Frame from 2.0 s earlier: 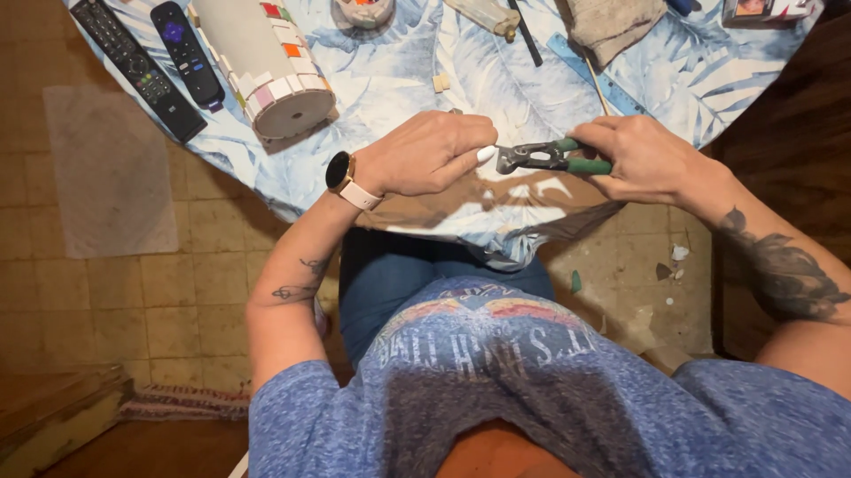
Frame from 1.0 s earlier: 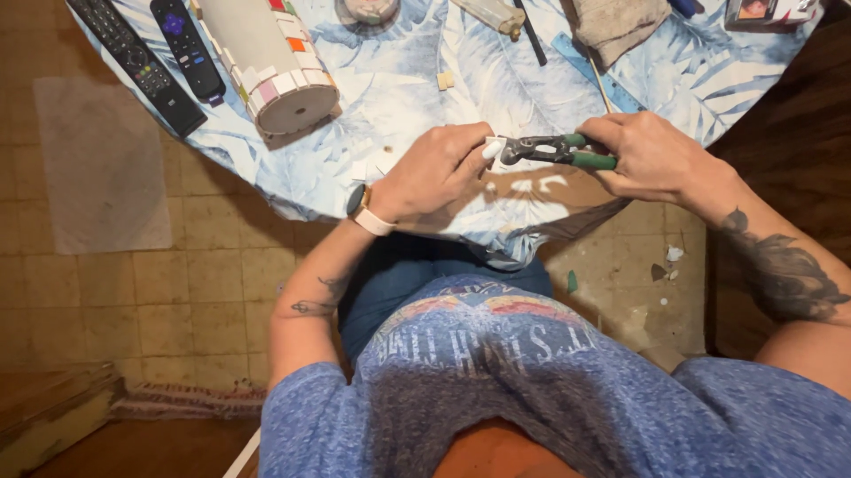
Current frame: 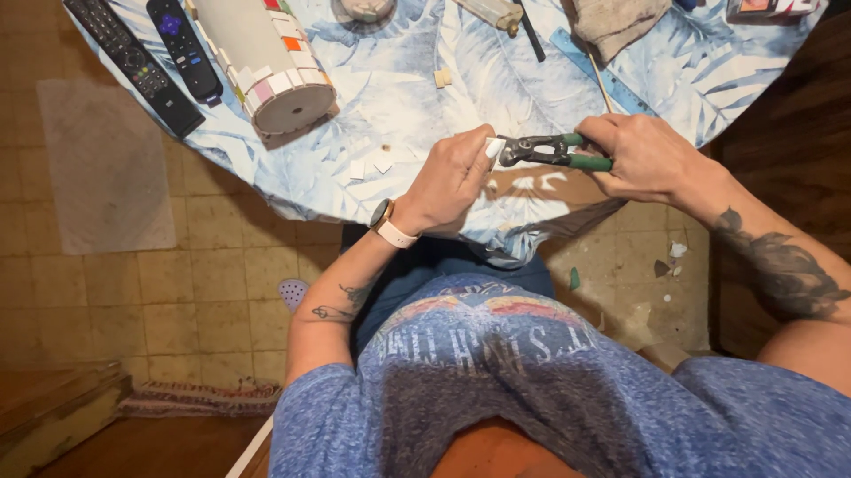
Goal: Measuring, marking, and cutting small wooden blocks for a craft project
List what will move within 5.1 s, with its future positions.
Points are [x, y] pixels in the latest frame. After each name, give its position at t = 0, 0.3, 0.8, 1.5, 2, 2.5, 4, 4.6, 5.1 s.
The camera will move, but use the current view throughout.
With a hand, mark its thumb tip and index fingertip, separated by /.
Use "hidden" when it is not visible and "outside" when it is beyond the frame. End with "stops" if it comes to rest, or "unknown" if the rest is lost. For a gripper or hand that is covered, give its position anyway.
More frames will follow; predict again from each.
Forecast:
green-handled tile nippers: [548, 150] [549, 149] [547, 147] [550, 147] [546, 153] [547, 152] [587, 115] [581, 111] [586, 106]
left hand: [490, 148]/[483, 163] [490, 146]/[483, 165] [492, 151]/[484, 169] [491, 152]/[482, 169] [484, 144]/[484, 165] [487, 144]/[485, 166] [309, 182]/[297, 195] [366, 134]/[392, 104] [377, 179]/[363, 159]
right hand: [583, 155]/[591, 150] [582, 153]/[591, 147] [587, 156]/[579, 137] [592, 155]/[583, 144] [578, 170]/[576, 147] [576, 168]/[579, 145] [555, 142]/[550, 138] [557, 147]/[550, 133] [553, 141]/[549, 134]

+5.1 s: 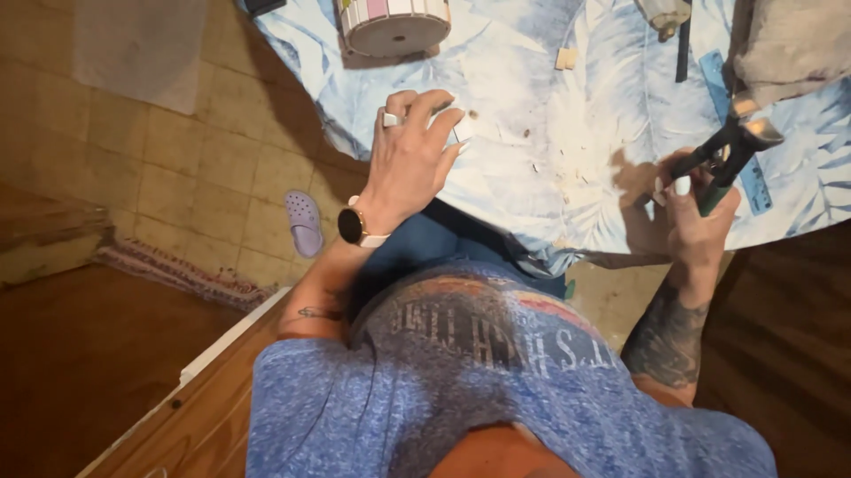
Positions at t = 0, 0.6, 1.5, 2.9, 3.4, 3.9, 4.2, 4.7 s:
green-handled tile nippers: [726, 154] [729, 148] [739, 154] [667, 159] [642, 161] [638, 163] stops
small tan and white tile piece: [561, 58] [561, 58] [598, 133] [615, 141] [594, 146] [590, 147] [589, 147] [596, 149]
left hand: [459, 143]/[456, 117] [540, 98]/[548, 54] [597, 118]/[610, 126] [603, 145]/[586, 165] [587, 144]/[582, 158] [574, 148]/[574, 159] [567, 154]/[564, 154] [584, 151]/[565, 158]
right hand: [671, 177]/[664, 165] [679, 178]/[666, 161] [636, 174]/[669, 148] [601, 167]/[643, 144] [670, 190]/[689, 175] [667, 191]/[686, 176] [675, 196]/[682, 164] [679, 194]/[691, 182]

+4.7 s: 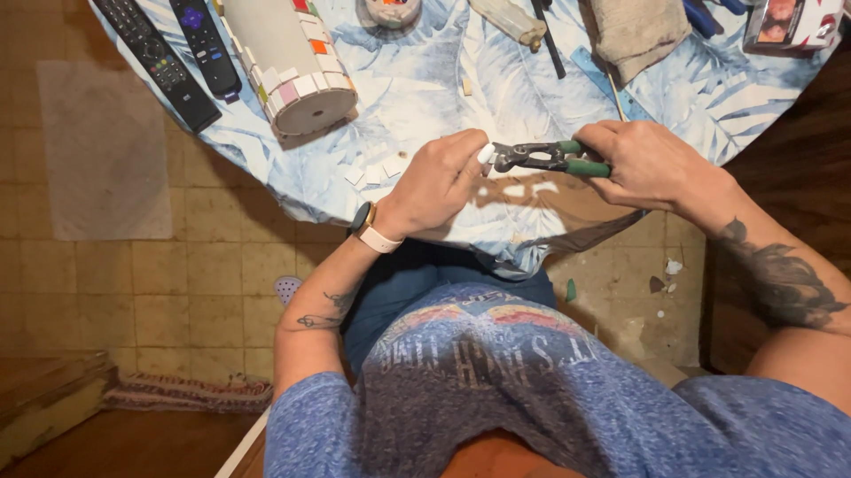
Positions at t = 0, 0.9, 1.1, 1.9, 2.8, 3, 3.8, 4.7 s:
green-handled tile nippers: [544, 157] [548, 157] [549, 157] [574, 144] [562, 112] [557, 104] [554, 136] [520, 134]
small tan and white tile piece: [489, 151] [496, 154] [497, 154] hidden hidden [403, 154] stops
small tan and white tile piece: [467, 86] [467, 86] [467, 86] [467, 86] hidden hidden [492, 171] [454, 145]
left hand: [482, 156]/[472, 166] [484, 161]/[480, 169] [487, 159]/[481, 170] [410, 167]/[384, 165] [457, 81]/[455, 107] [508, 121]/[501, 130] [492, 166]/[494, 174] [449, 142]/[444, 161]
right hand: [585, 168]/[591, 156] [593, 171]/[598, 161] [587, 164]/[599, 162] [612, 170]/[602, 152] [575, 151]/[572, 140] [524, 150]/[547, 121] [509, 175]/[520, 151] [568, 150]/[554, 117]

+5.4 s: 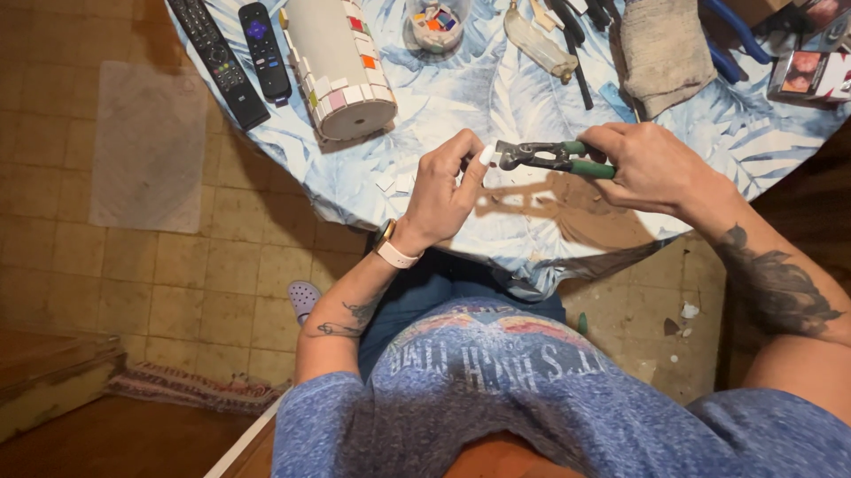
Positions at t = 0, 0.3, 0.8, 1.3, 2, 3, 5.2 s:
green-handled tile nippers: [549, 157] [555, 158] [562, 164] [568, 166] [568, 169] [571, 167] hidden
small tan and white tile piece: [491, 153] [498, 154] [513, 156] [517, 154] [514, 159] [505, 172] [405, 171]
left hand: [486, 152]/[477, 170] [497, 154]/[488, 174] [504, 157]/[492, 173] [507, 159]/[497, 174] [511, 160]/[496, 177] [496, 173]/[495, 188] [577, 237]/[597, 224]
right hand: [583, 166]/[581, 148] [597, 167]/[595, 159] [596, 178]/[607, 176] [598, 172]/[614, 174] [605, 184]/[594, 158] [595, 182]/[603, 175] unknown

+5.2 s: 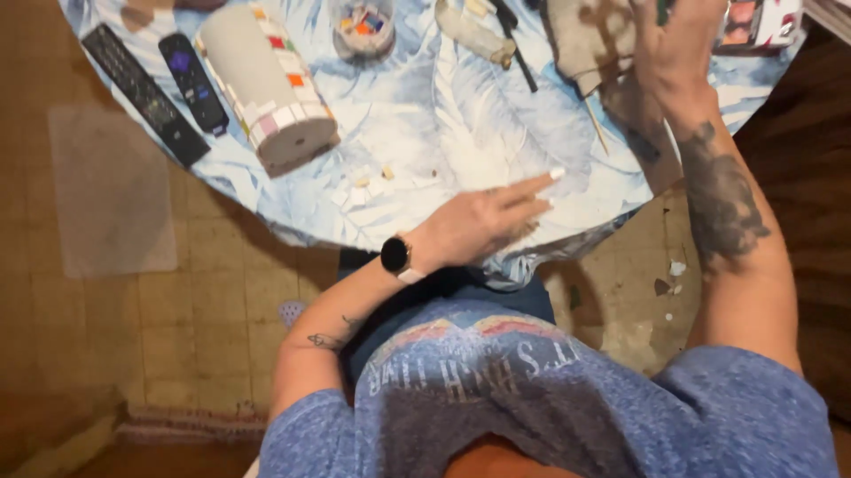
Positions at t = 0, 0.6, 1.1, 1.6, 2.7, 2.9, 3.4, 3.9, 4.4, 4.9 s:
green-handled tile nippers: hidden [681, 30] [624, 51] stops
folded beige cloth: [592, 37] [604, 14] [635, 12] outside [588, 252] [574, 199] [634, 216] [512, 218] [516, 207] [530, 204]
left hand: [532, 224]/[550, 208] [606, 14]/outside [608, 1]/outside outside [329, 274]/[352, 261] [320, 272]/[343, 261] [388, 268]/[414, 260] [488, 213]/[491, 176] [488, 229]/[471, 174] [483, 208]/[477, 185]

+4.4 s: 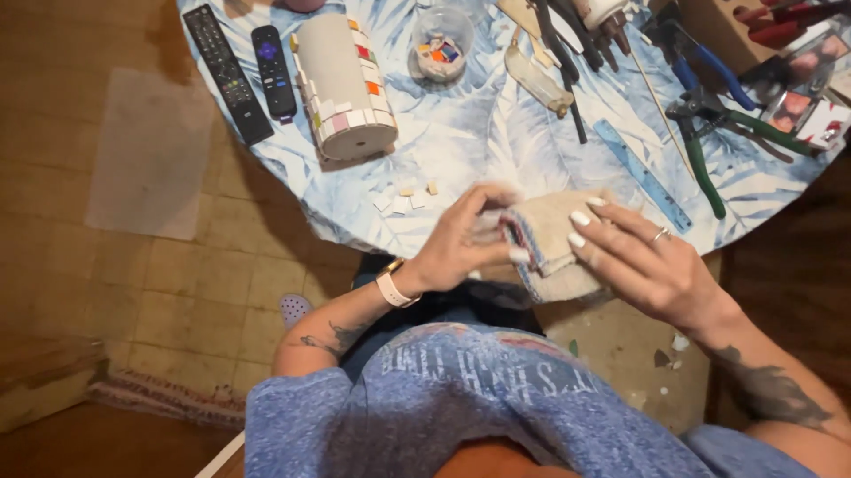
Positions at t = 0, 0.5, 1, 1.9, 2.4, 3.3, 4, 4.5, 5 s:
folded beige cloth: [558, 246] [568, 248] [675, 126] [698, 123] stops
left hand: [526, 261]/[519, 208] [525, 241]/[524, 219] [493, 235]/[508, 198] [512, 226]/[524, 221] [519, 224]/[526, 220] [517, 220]/[527, 218] [517, 224]/[528, 218] [516, 222]/[527, 218] [498, 203]/[486, 164]
right hand: [585, 265]/[576, 250] [593, 241]/[603, 230] [703, 134]/[724, 95] [572, 67]/[558, 42] [559, 56]/[560, 52] [548, 74]/[556, 61] [543, 67]/[553, 59] [569, 45]/[572, 56] [533, 117]/[536, 133]

